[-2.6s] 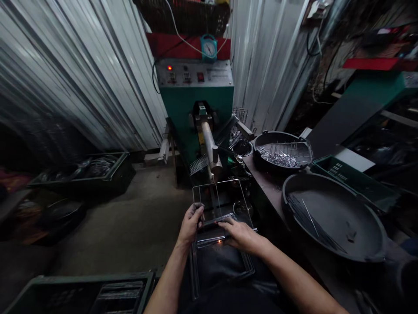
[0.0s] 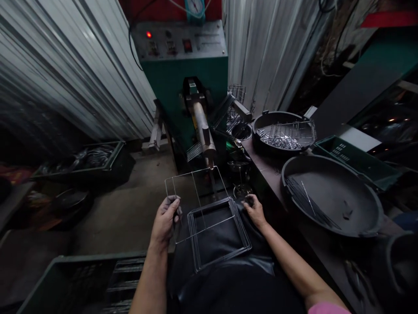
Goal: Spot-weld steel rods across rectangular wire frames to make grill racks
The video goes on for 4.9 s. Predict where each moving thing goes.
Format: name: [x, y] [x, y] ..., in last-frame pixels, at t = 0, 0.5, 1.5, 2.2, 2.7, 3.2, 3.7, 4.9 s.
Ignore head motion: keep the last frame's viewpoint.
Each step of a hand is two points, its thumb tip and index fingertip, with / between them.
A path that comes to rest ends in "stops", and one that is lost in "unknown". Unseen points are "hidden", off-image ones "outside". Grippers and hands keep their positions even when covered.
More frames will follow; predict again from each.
rectangular wire frame: [199, 203] [202, 205] [202, 203] [202, 202] [201, 189] [196, 166] [195, 159] hidden
bunch of thin steel rods: [248, 196] [218, 234] [216, 224] [216, 220] [239, 184] hidden hidden [248, 197]
left hand: [180, 200]/[179, 199] [183, 202]/[183, 201] [183, 201]/[183, 201] [183, 201]/[184, 200] [182, 188]/[181, 188] [179, 163]/[177, 164] [180, 155]/[178, 157] [196, 177]/[195, 180]
right hand: [243, 201]/[244, 197] [232, 236]/[219, 215] [228, 227]/[218, 210] [228, 225]/[219, 210] [235, 188]/[234, 180] [211, 163]/[211, 161] [208, 155]/[210, 156] [245, 192]/[246, 194]

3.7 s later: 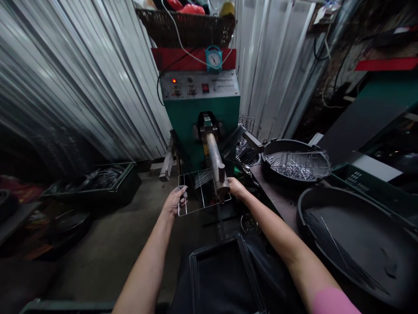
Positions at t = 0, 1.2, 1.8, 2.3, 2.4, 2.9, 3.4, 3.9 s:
rectangular wire frame: hidden hidden hidden [226, 307] [228, 311] [241, 264] [249, 258] [252, 241]
bunch of thin steel rods: hidden [262, 238] [267, 239] [260, 254] [248, 264] outside outside [221, 285]
left hand: [188, 186]/[186, 188] [202, 208]/[201, 212] [195, 261]/[196, 255] [190, 264]/[192, 266] [192, 255]/[194, 257] [209, 228]/[209, 234] [226, 238]/[218, 224] [227, 221]/[221, 212]
right hand: [217, 186]/[219, 187] [257, 232]/[258, 234] [263, 240]/[261, 235] [260, 277]/[256, 265] [251, 309]/[244, 283] outside/[218, 292] outside/[220, 283] [235, 289]/[224, 262]

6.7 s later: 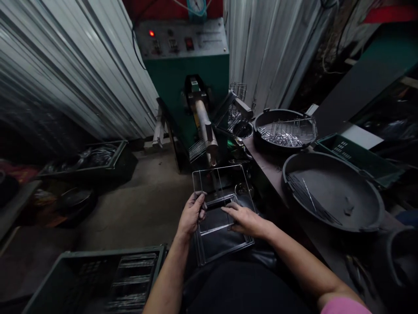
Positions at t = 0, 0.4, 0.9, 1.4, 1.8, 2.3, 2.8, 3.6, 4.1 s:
rectangular wire frame: [221, 196] [221, 194] [221, 191] [220, 189] [217, 178] [210, 154] [208, 152] [220, 150] [225, 149]
bunch of thin steel rods: [221, 228] [218, 222] [218, 220] [219, 216] [217, 199] [226, 164] [224, 161] [236, 161] [238, 156]
left hand: [204, 195]/[205, 195] [202, 195]/[203, 194] [203, 191]/[204, 191] [203, 191]/[204, 191] [200, 179]/[201, 180] [194, 152]/[194, 155] [194, 148]/[193, 152] [206, 147]/[204, 150] [212, 143]/[209, 147]
right hand: [231, 230]/[219, 209] [228, 227]/[217, 210] [229, 220]/[219, 206] [228, 219]/[218, 206] [228, 207]/[221, 189] [227, 166]/[227, 166] [226, 162]/[226, 163] [236, 164]/[236, 163] [239, 159]/[240, 159]

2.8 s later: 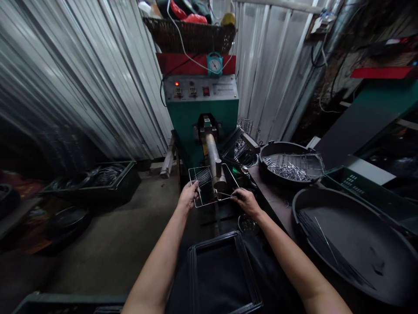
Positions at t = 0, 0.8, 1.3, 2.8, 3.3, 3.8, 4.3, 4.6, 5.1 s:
rectangular wire frame: [214, 184] [226, 182] [231, 182] hidden hidden [208, 247] [208, 248] [205, 245] [205, 241]
bunch of thin steel rods: [230, 195] [242, 196] [244, 190] hidden [269, 219] [225, 284] [223, 283] [221, 277] [220, 266]
left hand: [200, 179]/[198, 182] [212, 179]/[210, 182] [219, 176]/[215, 179] unknown
right hand: [231, 197]/[231, 197] [242, 199]/[242, 198] [245, 193]/[246, 194] unknown

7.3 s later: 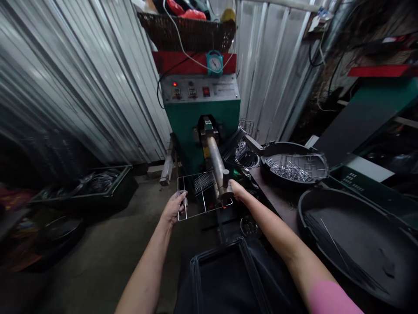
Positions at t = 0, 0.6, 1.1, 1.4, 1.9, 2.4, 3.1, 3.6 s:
rectangular wire frame: [204, 194] [216, 210] hidden hidden hidden hidden hidden hidden
rectangular wire frame: hidden hidden hidden hidden hidden [233, 301] [251, 260] [256, 249]
bunch of thin steel rods: hidden hidden [262, 233] [263, 246] [271, 239] [257, 247] outside [241, 303]
left hand: [187, 192]/[187, 193] [203, 207]/[203, 212] unknown
right hand: [216, 189]/[217, 190] [237, 202]/[235, 201] [263, 231]/[261, 227] [267, 249]/[265, 244] [272, 253]/[268, 246] [262, 293]/[253, 268] outside/[225, 295] [240, 305]/[227, 279]

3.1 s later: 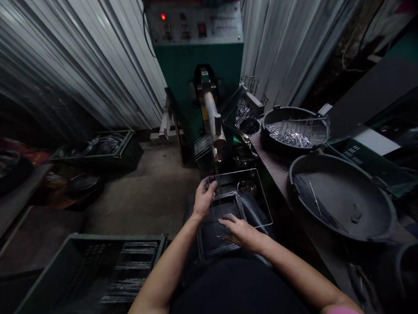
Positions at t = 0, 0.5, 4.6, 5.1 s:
rectangular wire frame: [239, 200] [245, 193] hidden hidden
bunch of thin steel rods: [227, 235] [229, 225] hidden [267, 189]
right hand: [225, 238]/[216, 220] [228, 226]/[219, 210] [265, 209]/[265, 203] [259, 210]/[259, 202]

